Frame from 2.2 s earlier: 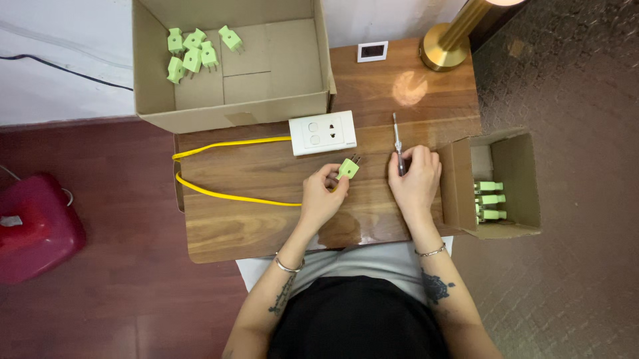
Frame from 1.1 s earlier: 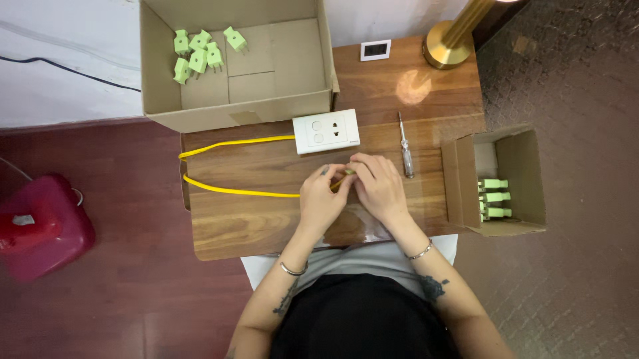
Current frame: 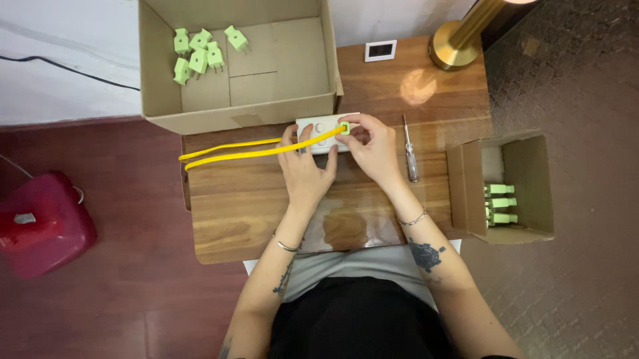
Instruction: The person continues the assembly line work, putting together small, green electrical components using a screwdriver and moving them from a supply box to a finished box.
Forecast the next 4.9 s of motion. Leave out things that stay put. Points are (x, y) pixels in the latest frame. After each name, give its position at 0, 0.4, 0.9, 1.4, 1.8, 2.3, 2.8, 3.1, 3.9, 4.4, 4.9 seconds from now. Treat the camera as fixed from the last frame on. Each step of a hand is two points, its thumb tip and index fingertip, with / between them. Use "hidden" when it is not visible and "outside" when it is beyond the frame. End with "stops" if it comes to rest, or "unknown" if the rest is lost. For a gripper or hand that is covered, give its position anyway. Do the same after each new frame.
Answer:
left hand: (334, 146)/(311, 126) (335, 148)/(313, 128) (333, 147)/(318, 129) (333, 145)/(319, 128) (333, 143)/(317, 130) (316, 142)/(311, 129) (319, 136)/(304, 129) (319, 136)/(303, 128) (316, 138)/(306, 130) (340, 151)/(317, 125) (341, 152)/(318, 125)

